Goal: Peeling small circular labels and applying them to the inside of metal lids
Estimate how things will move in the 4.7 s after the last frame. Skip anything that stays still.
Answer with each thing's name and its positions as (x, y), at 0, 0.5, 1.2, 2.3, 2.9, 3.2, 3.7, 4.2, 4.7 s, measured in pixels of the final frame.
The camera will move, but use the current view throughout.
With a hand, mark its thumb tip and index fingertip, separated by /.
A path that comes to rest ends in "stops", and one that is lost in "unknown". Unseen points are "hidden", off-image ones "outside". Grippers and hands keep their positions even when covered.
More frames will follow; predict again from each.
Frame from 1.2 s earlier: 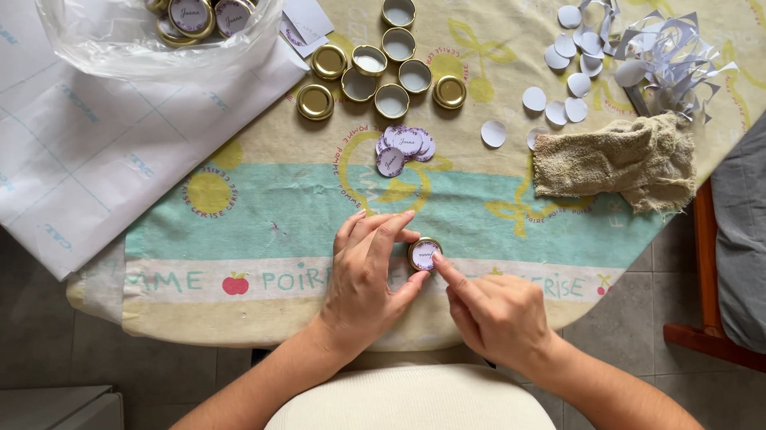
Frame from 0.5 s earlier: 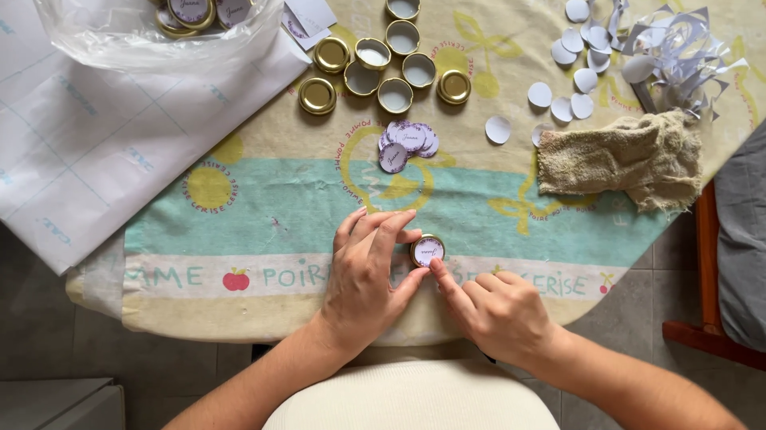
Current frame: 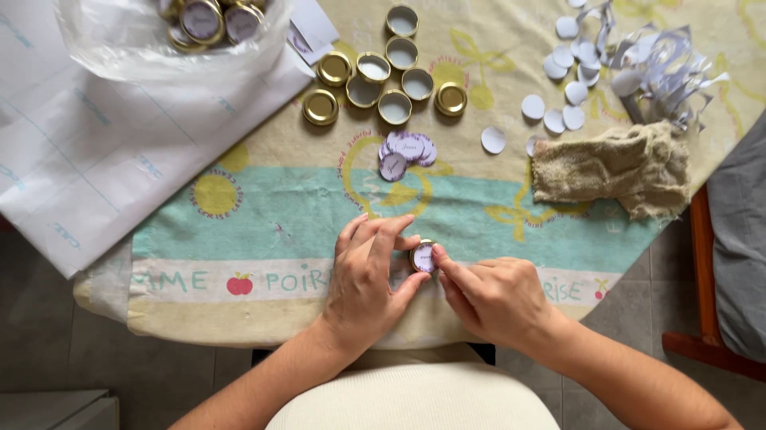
gold metal lid with purple round label: (426, 257) (425, 254) (425, 256) (436, 253) (434, 247) (445, 205) (448, 199) (449, 207) (448, 213)
left hand: (427, 279)/(414, 218) (421, 278)/(412, 216) (426, 277)/(412, 217) (427, 250)/(425, 252) (428, 262)/(422, 244) (437, 203)/(443, 183) (438, 232)/(449, 171) (438, 233)/(456, 180) (430, 239)/(450, 184)
right hand: (446, 275)/(437, 261) (434, 273)/(420, 256) (464, 251)/(448, 237) (436, 258)/(434, 249) (440, 257)/(439, 242) (459, 204)/(449, 196) (449, 244)/(467, 184) (452, 231)/(441, 202) (448, 250)/(470, 208)

